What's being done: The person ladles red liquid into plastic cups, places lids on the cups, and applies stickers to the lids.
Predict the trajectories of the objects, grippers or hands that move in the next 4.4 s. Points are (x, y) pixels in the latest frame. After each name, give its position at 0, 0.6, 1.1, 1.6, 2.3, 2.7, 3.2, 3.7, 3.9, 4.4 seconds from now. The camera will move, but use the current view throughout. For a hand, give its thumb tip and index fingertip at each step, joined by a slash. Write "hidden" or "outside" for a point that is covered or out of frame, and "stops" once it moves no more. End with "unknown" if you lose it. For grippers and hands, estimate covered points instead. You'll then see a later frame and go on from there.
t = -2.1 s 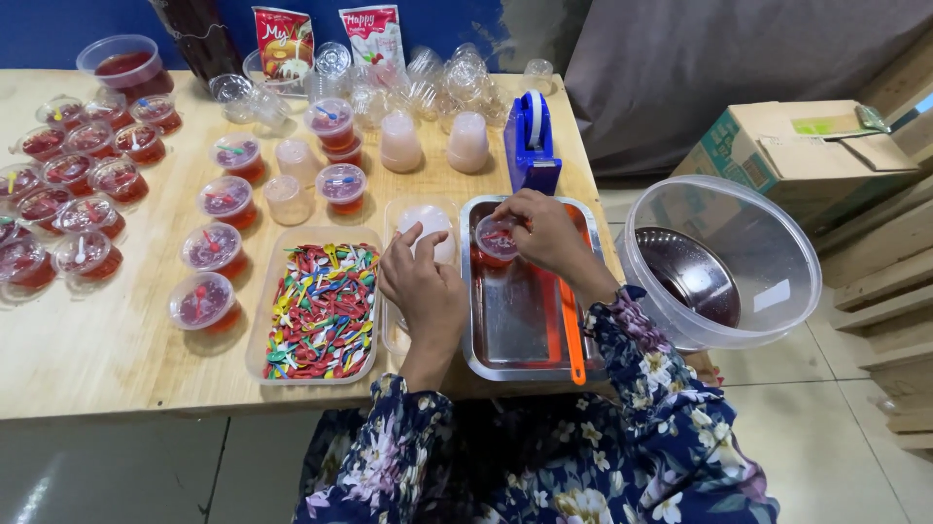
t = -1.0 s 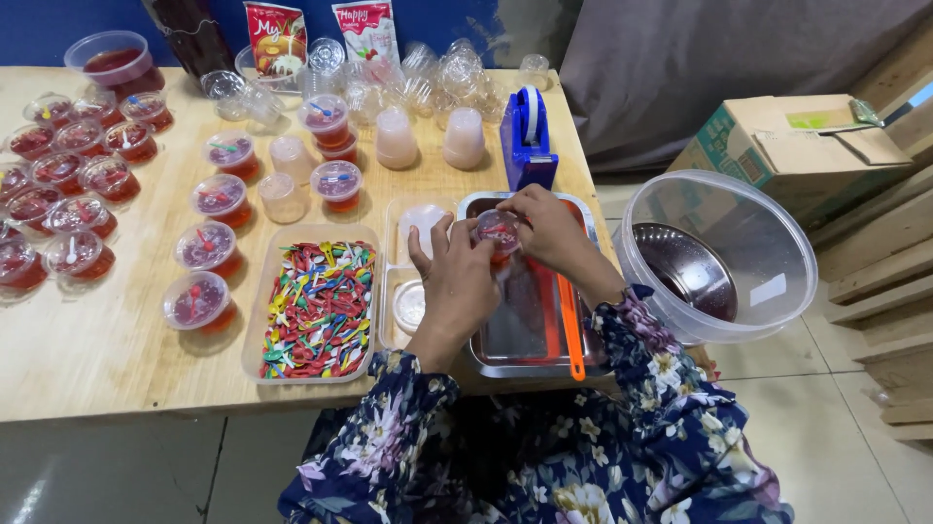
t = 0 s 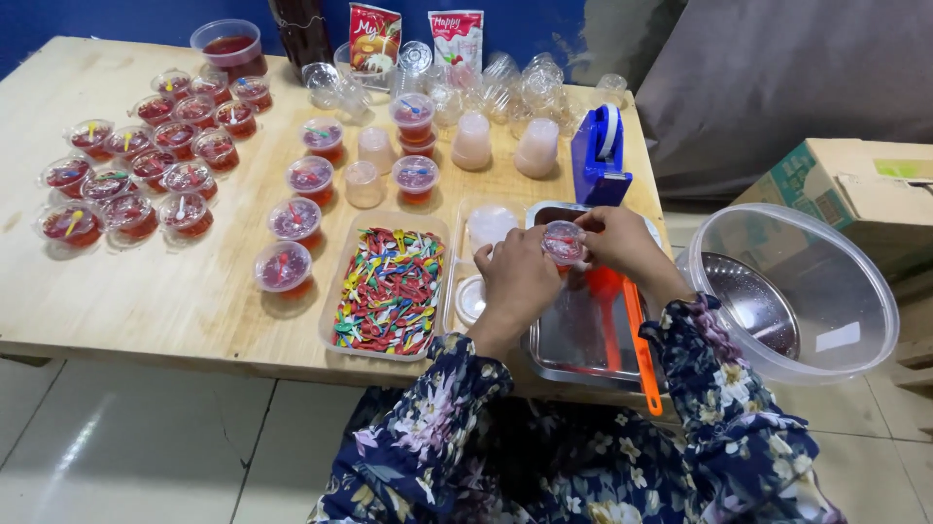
lidded cup of red liquid: (564, 246) (574, 235) (501, 194) (302, 230) (277, 255) (264, 251) stops
left hand: (546, 257)/(545, 231) (549, 254)/(550, 229) (477, 228)/(481, 193) (270, 260)/(273, 225) (282, 290)/(247, 249) (265, 288)/(190, 250) (367, 129)/(355, 105) (370, 116)/(370, 135) (371, 113)/(366, 131) (381, 118)/(378, 139)
right hand: (582, 237)/(579, 224) (598, 226)/(596, 216) (527, 186)/(526, 174) (322, 220)/(325, 205) (301, 250)/(301, 235) (303, 228)/(310, 218) (384, 154)/(370, 144) (372, 162)/(371, 147) (375, 156)/(376, 141) (389, 166)/(381, 140)

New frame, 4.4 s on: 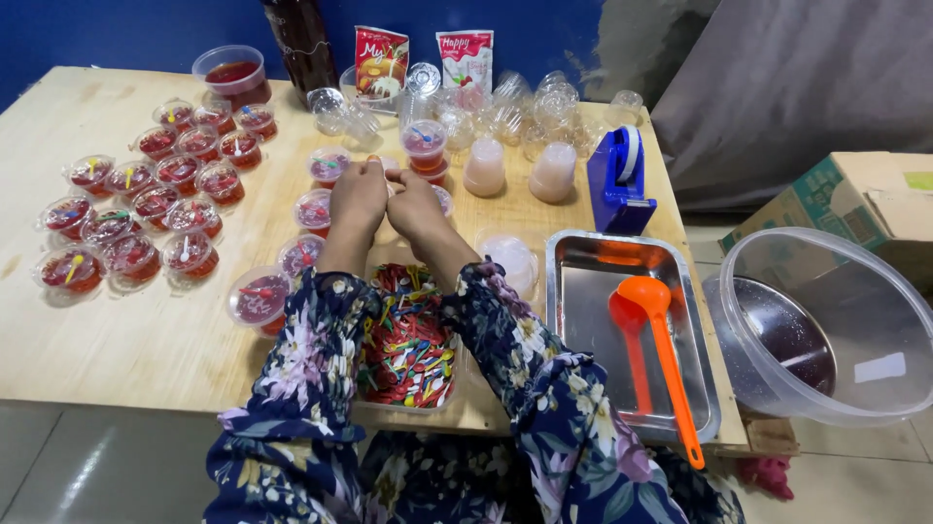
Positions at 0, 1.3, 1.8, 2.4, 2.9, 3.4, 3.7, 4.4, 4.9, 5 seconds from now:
small clear plastic cup: hidden (611, 282) (619, 293) (622, 298) (625, 300) (625, 289) (628, 290) (647, 276) (653, 252) (656, 254)
orange plastic ladle: (666, 358) (666, 358) (899, 306) (775, 299) (780, 302) (765, 305) (764, 301) (765, 292) (779, 287) (775, 291)
left hand: (381, 157)/(378, 175) (616, 298)/(604, 293) (627, 311)/(614, 305) (631, 323)/(614, 316) (638, 323)/(618, 316) (635, 311)/(617, 289) (637, 312)/(619, 261) (657, 300)/(639, 235) (664, 277)/(647, 215) (666, 279)/(647, 217)
right hand: (391, 204)/(381, 175) (675, 374)/(648, 344) (863, 283)/(854, 267) (754, 300)/(756, 296) (755, 305)/(761, 323) (754, 303)/(756, 300) (742, 305)/(747, 311) (743, 294)/(754, 299) (759, 278)/(760, 283) (757, 281)/(768, 282)

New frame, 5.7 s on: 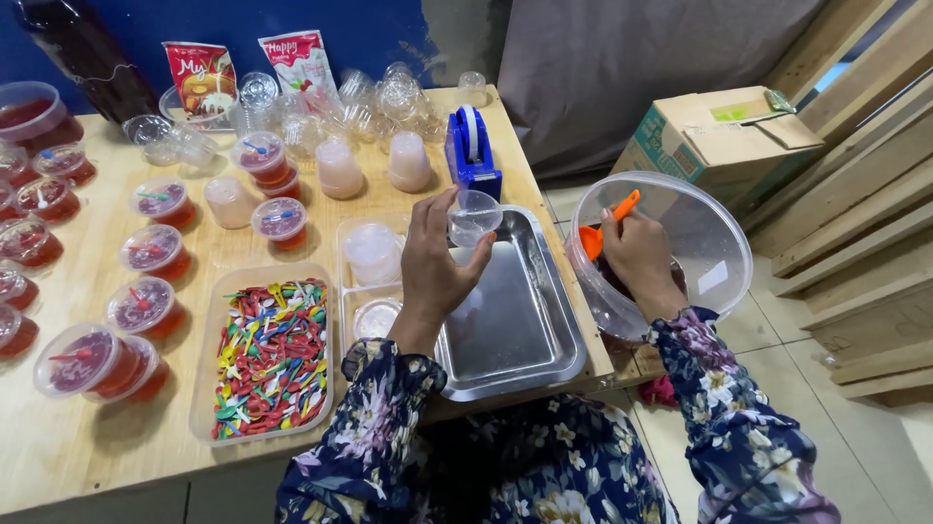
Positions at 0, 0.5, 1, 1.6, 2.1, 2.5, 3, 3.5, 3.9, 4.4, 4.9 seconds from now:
orange plastic ladle: (608, 223) (618, 242) (603, 250) (599, 247) (602, 249) stops
right hand: (603, 213)/(609, 220) (604, 244)/(619, 260) (600, 252)/(602, 250) (593, 247)/(598, 244) (593, 260)/(601, 263) (598, 251)/(598, 250) (599, 244)/(602, 251) (598, 258)/(610, 273) (600, 247)/(600, 242) (597, 256)/(611, 270) (600, 252)/(613, 266)

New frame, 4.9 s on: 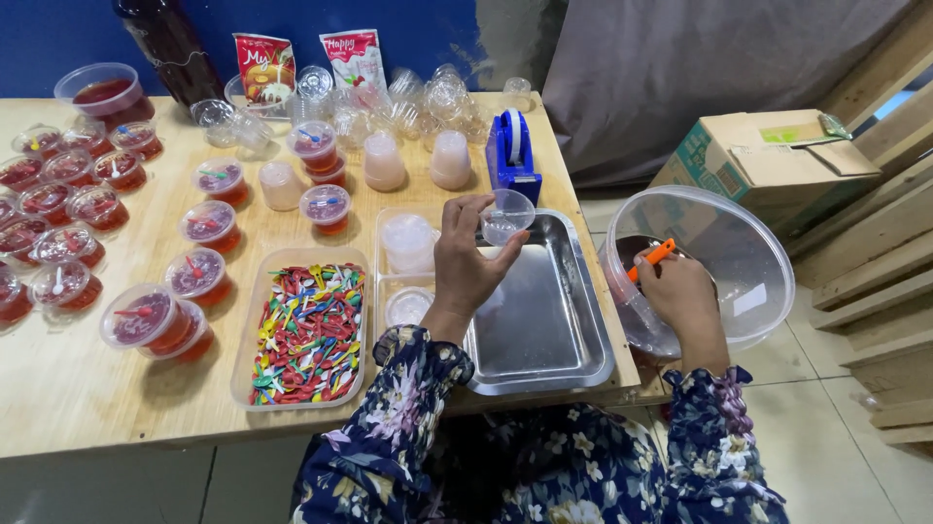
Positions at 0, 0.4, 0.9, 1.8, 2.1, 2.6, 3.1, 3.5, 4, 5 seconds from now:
small clear plastic cup: (506, 217) (506, 216) (504, 215) (505, 215) (504, 216) (507, 217) (505, 218) (506, 216) (506, 215) (509, 237)
orange plastic ladle: (646, 262) (648, 260) (647, 262) (645, 259) (645, 260) (644, 260) (644, 260) (651, 259) (649, 257) (694, 255)
left hand: (527, 232)/(494, 199) (527, 232)/(494, 198) (526, 232)/(492, 197) (528, 233)/(494, 197) (528, 232)/(493, 198) (531, 232)/(497, 197) (528, 233)/(493, 198) (530, 232)/(494, 196) (527, 230)/(495, 195) (530, 251)/(496, 210)
right hand: (638, 266)/(649, 281) (632, 262)/(645, 276) (636, 272)/(650, 292) (637, 265)/(649, 281) (634, 264)/(652, 285) (633, 264)/(653, 281) (632, 268)/(649, 286) (640, 257)/(644, 270) (641, 254)/(650, 271) (721, 239)/(705, 250)

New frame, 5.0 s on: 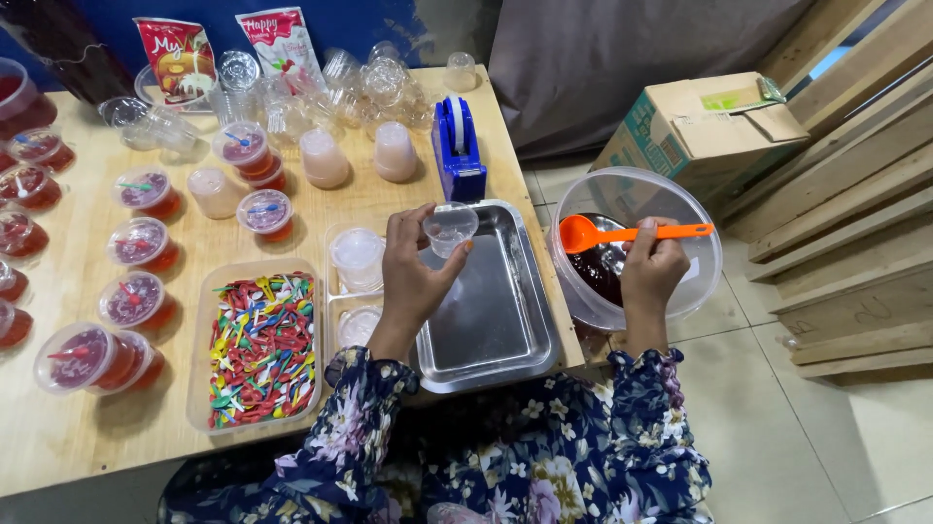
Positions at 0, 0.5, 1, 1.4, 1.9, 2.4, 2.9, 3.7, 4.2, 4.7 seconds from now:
small clear plastic cup: (449, 231) (419, 228) (447, 258) stops
orange plastic ladle: (627, 234) (598, 244) (622, 239) (658, 237) (555, 240) (499, 275) (602, 248) (599, 248) (617, 247) (645, 244)
left hand: (470, 244)/(435, 205) (438, 234)/(398, 201) (466, 277)/(425, 228) stops
right hand: (650, 219)/(637, 229) (599, 238)/(600, 246) (638, 228)/(631, 232) (693, 229)/(676, 230) (589, 232)/(573, 235) (508, 288)/(500, 279) (609, 245)/(608, 244) (603, 252)/(602, 250) (629, 243)/(622, 243) (686, 242)/(666, 241)

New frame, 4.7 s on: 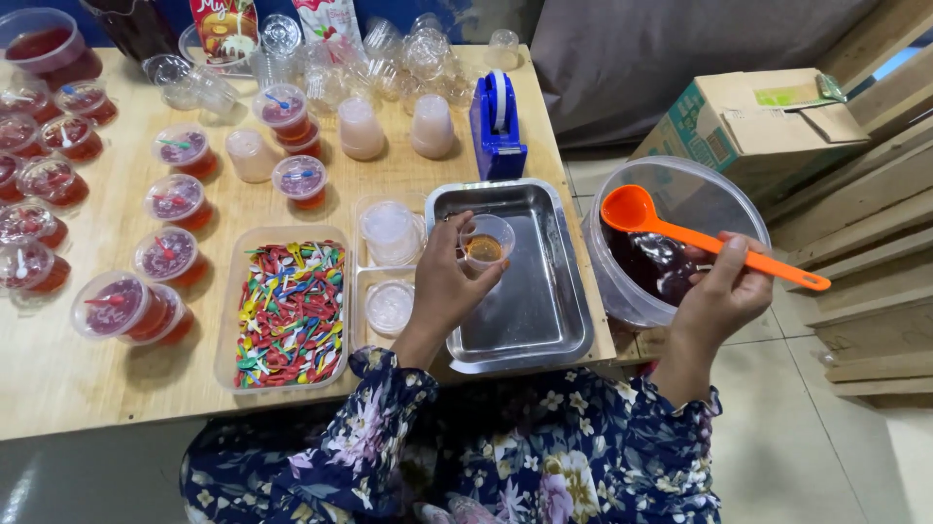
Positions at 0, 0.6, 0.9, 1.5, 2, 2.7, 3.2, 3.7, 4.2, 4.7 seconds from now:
orange plastic ladle: (697, 240) (584, 246) (548, 259) (663, 231) (633, 253) (683, 245) (651, 239) (561, 246) (611, 232) (629, 241)
right hand: (743, 240)/(720, 239) (610, 250)/(597, 240) (568, 273)/(559, 260) (681, 236)/(671, 229) (634, 253)/(636, 258) (720, 240)/(709, 244) (691, 236)/(675, 235) (583, 256)/(577, 244) (622, 253)/(624, 240) (639, 235)/(643, 238)

